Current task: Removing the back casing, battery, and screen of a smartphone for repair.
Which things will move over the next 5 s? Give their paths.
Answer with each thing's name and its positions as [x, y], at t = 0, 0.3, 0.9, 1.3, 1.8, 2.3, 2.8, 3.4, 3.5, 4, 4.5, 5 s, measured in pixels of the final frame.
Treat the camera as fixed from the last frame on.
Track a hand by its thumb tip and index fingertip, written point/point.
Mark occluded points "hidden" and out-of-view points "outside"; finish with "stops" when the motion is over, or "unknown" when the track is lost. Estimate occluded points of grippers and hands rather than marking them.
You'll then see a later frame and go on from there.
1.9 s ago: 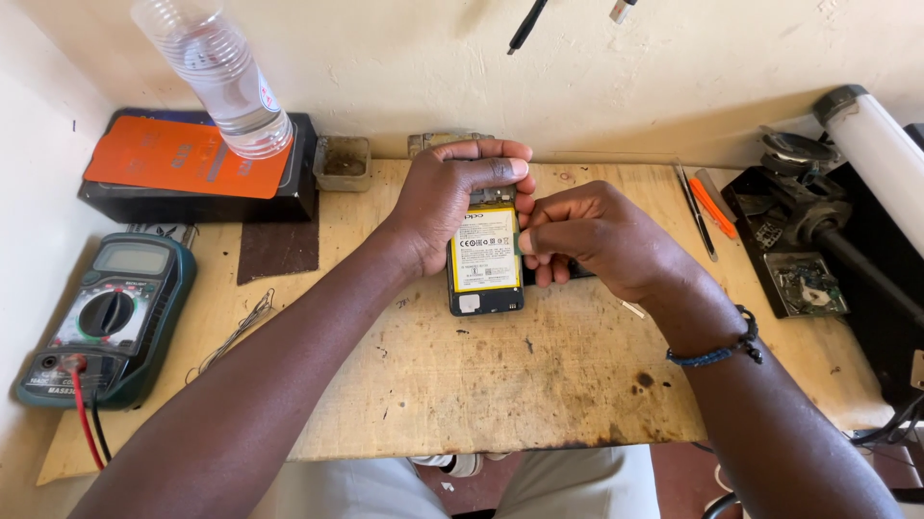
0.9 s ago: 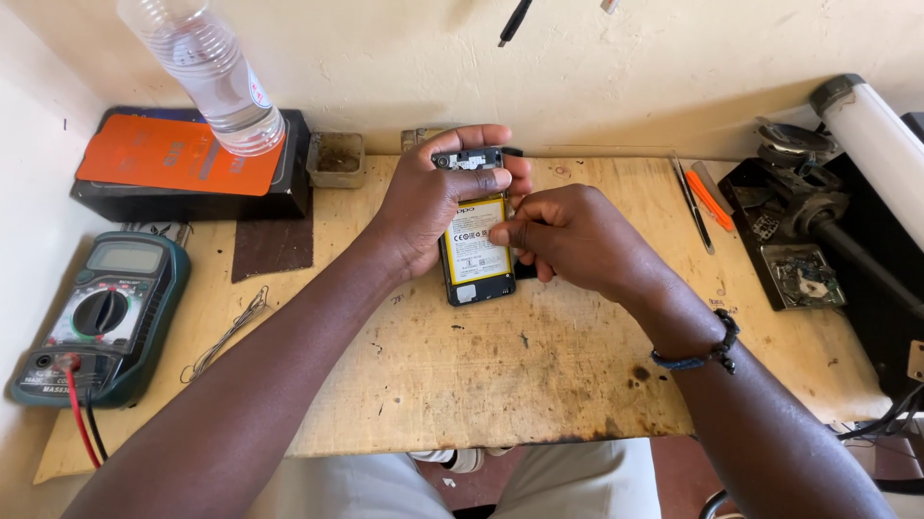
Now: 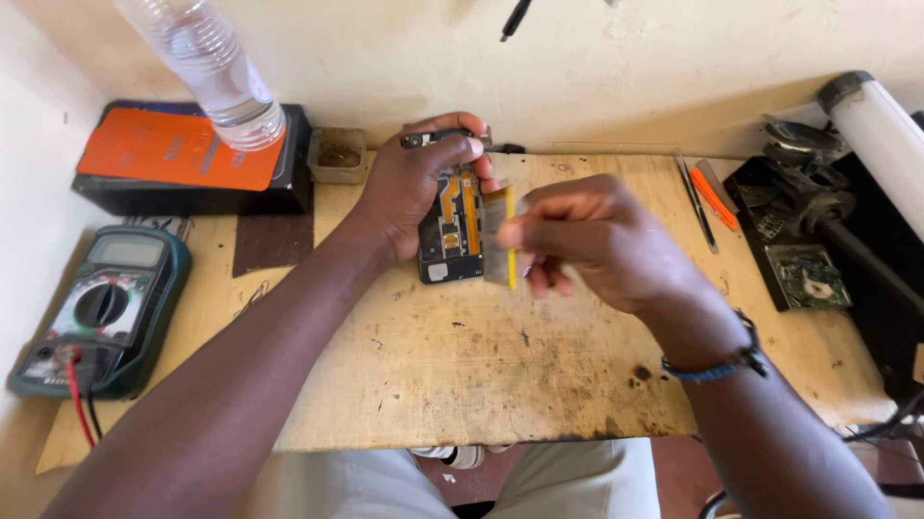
black smartphone: [449, 211] [461, 214] [456, 213] [455, 208] [457, 208] [458, 207] [458, 207] [466, 213] stops
yellow-edged phone battery: [500, 238] [550, 210] [532, 204] [526, 198] [597, 219] [584, 237] [605, 219] [635, 233] [626, 217] stops
black phone back casing: [577, 241] [577, 241] [577, 241] [577, 241] [577, 241] [575, 238] [598, 221] [628, 220] [626, 225] [634, 216] stops
left hand: [480, 151]/[487, 126] [491, 153]/[494, 129] [497, 158]/[492, 125] [497, 155]/[491, 119] [492, 148]/[492, 113] [494, 146]/[496, 111] [495, 147]/[498, 112] [487, 121]/[506, 118] [467, 97]/[508, 124] [426, 90]/[510, 136] [420, 88]/[507, 133] [422, 91]/[493, 137]
right hand: [511, 231]/[528, 259] [541, 213]/[560, 236] [539, 207]/[567, 231] [542, 195]/[553, 183] [590, 194]/[578, 180] [555, 299]/[545, 205] [575, 240]/[592, 184] [586, 214]/[629, 169] [578, 189]/[601, 165] [531, 186]/[530, 191] [529, 185]/[524, 187] [481, 195]/[470, 171]

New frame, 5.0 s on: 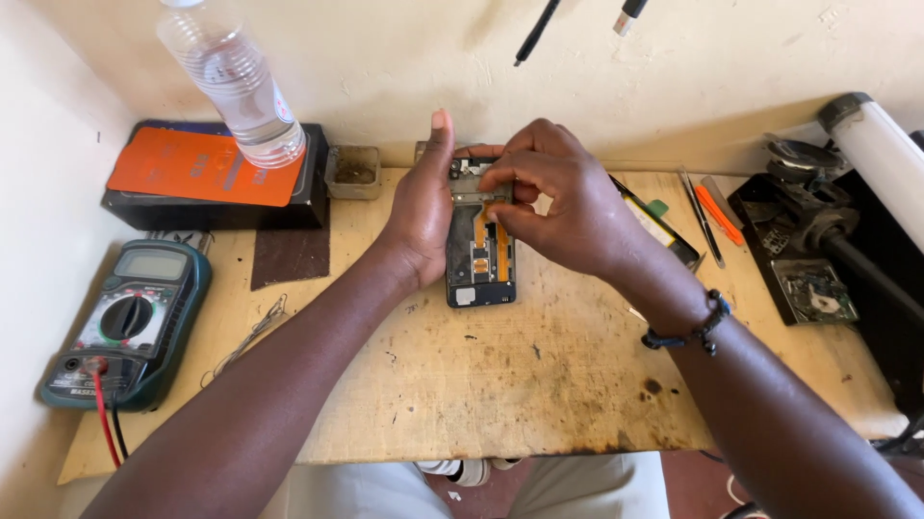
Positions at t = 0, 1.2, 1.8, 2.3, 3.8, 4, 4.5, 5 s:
left hand: [438, 112]/[503, 155] [430, 111]/[515, 159] [432, 112]/[517, 162] [432, 113]/[517, 159] [420, 103]/[519, 148] stops
right hand: [492, 210]/[482, 187] [478, 235]/[476, 199] [487, 224]/[487, 223] [497, 215]/[497, 227] [528, 179]/[528, 177] stops

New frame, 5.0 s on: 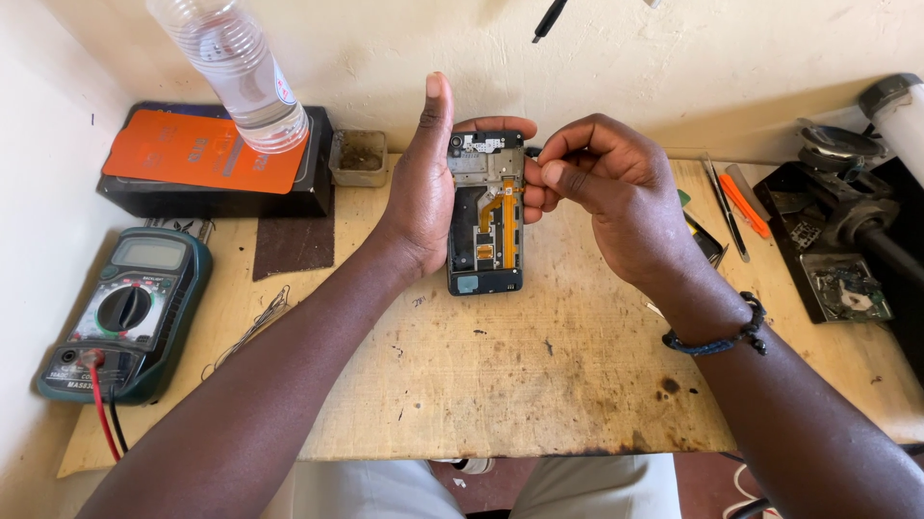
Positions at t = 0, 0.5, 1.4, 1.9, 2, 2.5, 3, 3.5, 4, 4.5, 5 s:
black smartphone: [485, 212] [487, 214] [492, 222] [520, 221] [529, 214] [517, 227] [517, 219] [513, 230] [525, 287] [529, 296] [513, 314]
left hand: [429, 80]/[536, 132] [436, 83]/[538, 133] [445, 91]/[534, 142] [487, 114]/[538, 135] [520, 126]/[534, 125] [557, 152]/[564, 184] [486, 125]/[563, 126] [478, 138]/[549, 127] [521, 209]/[529, 205] [508, 220]/[524, 223] [433, 74]/[437, 84]
right hand: [544, 170]/[544, 165] [544, 171]/[546, 165] [537, 172]/[540, 161] [549, 163]/[557, 163] [555, 154]/[568, 155] [587, 127]/[551, 153] [576, 138]/[570, 142] [563, 149]/[549, 151] [543, 196]/[538, 215] [557, 213]/[541, 221] [449, 111]/[431, 102]

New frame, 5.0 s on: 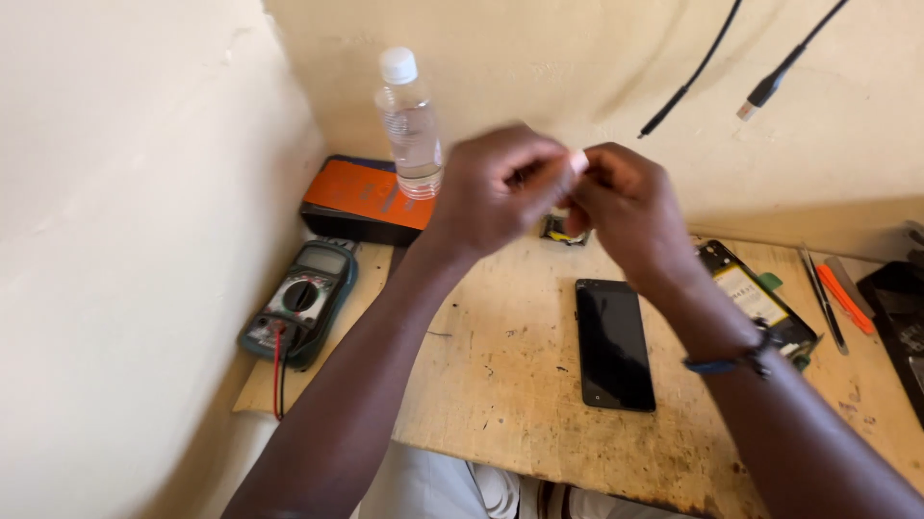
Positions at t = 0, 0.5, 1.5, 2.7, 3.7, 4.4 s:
clear plastic bottle: [410, 127] [410, 129] [493, 134] [475, 134] [474, 134] [410, 136]
blue HD+ plastic card: hidden hidden hidden [369, 119] [377, 145] [269, 51]
orange card: [368, 195] [368, 195] [359, 193] [392, 181] [391, 194] [391, 194]
left hand: [575, 160]/[577, 167] [345, 116]/[360, 141] [467, 252]/[428, 207] [288, 53]/[291, 67] [330, 85]/[326, 77] [154, 67]/[142, 51]
right hand: [573, 184]/[560, 177] [393, 168]/[433, 131] [473, 165]/[509, 140] [456, 171]/[495, 150] [455, 170]/[490, 145] [401, 178]/[429, 151]

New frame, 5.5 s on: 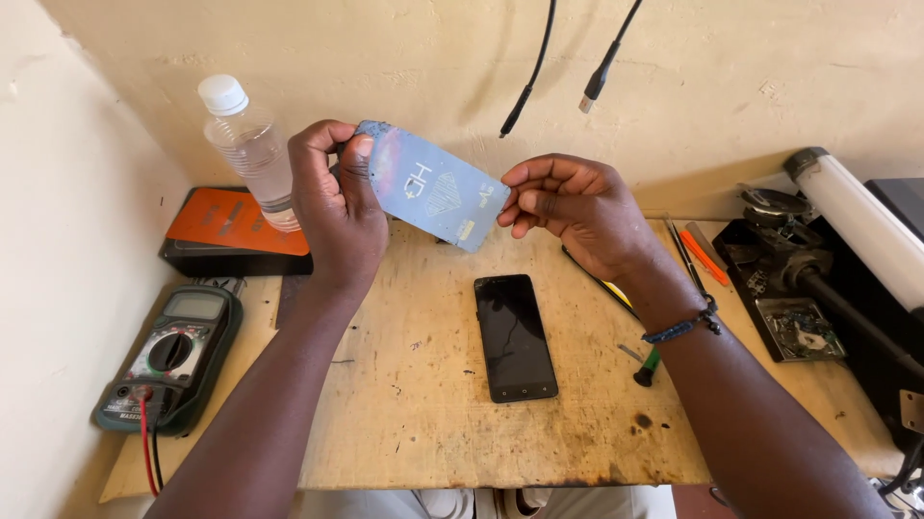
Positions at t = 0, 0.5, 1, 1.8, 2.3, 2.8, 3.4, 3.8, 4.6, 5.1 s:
blue HD+ plastic card: [430, 186] [436, 167] [414, 159] [420, 166] [431, 168] [451, 142] [451, 147] [462, 152] [496, 216] [510, 269]
left hand: [357, 139]/[348, 127] [382, 135]/[339, 115] [458, 190]/[451, 195] [474, 208]/[462, 218] [479, 194]/[472, 215] [468, 194]/[467, 217] [468, 205]/[465, 223] [474, 213]/[471, 230] [448, 185]/[451, 168] [467, 210]/[472, 191]
right hand: [522, 200]/[507, 179] [517, 196]/[516, 184] [513, 203]/[505, 195] [508, 212]/[506, 206] [510, 215]/[512, 209] [524, 195]/[527, 191] [520, 197]/[525, 193] [524, 198]/[527, 195] [505, 203]/[502, 195] [522, 187]/[522, 194]

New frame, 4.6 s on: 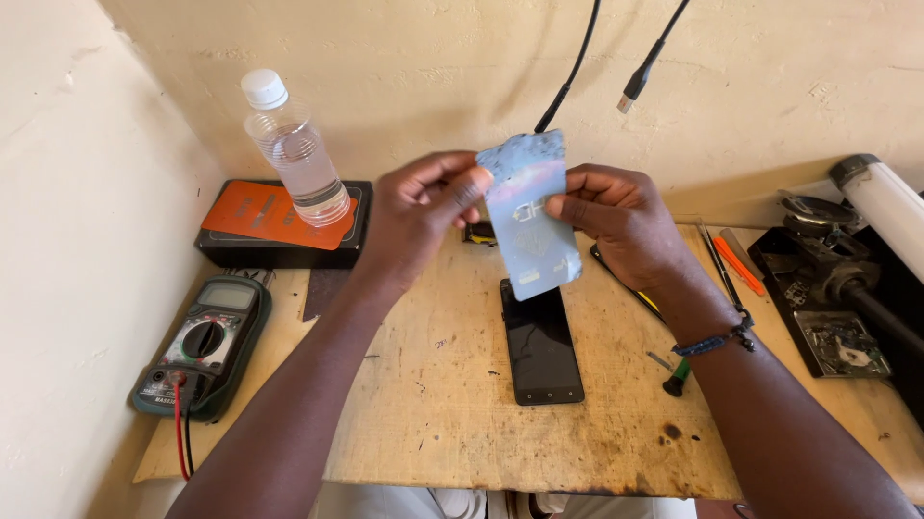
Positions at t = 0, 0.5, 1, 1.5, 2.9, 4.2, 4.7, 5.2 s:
black smartphone: [541, 340] [541, 340] [541, 340] [541, 340] [555, 330] [515, 259] stops
blue HD+ plastic card: [530, 213] [541, 267] [542, 259] [577, 183] [610, 167] [665, 164] [665, 167] [666, 185]
left hand: [484, 181]/[487, 164] [501, 207]/[506, 188] [500, 197]/[498, 197] [485, 179]/[496, 181] [561, 336]/[541, 261] [543, 242]/[537, 212] [539, 237]/[536, 212] [538, 235]/[534, 210]
right hand: [540, 201]/[537, 193] [556, 185]/[556, 193] [568, 170]/[571, 192] [607, 208]/[575, 155] [564, 220]/[558, 214] [549, 199]/[555, 199] [551, 195]/[558, 197] [545, 205]/[552, 221]

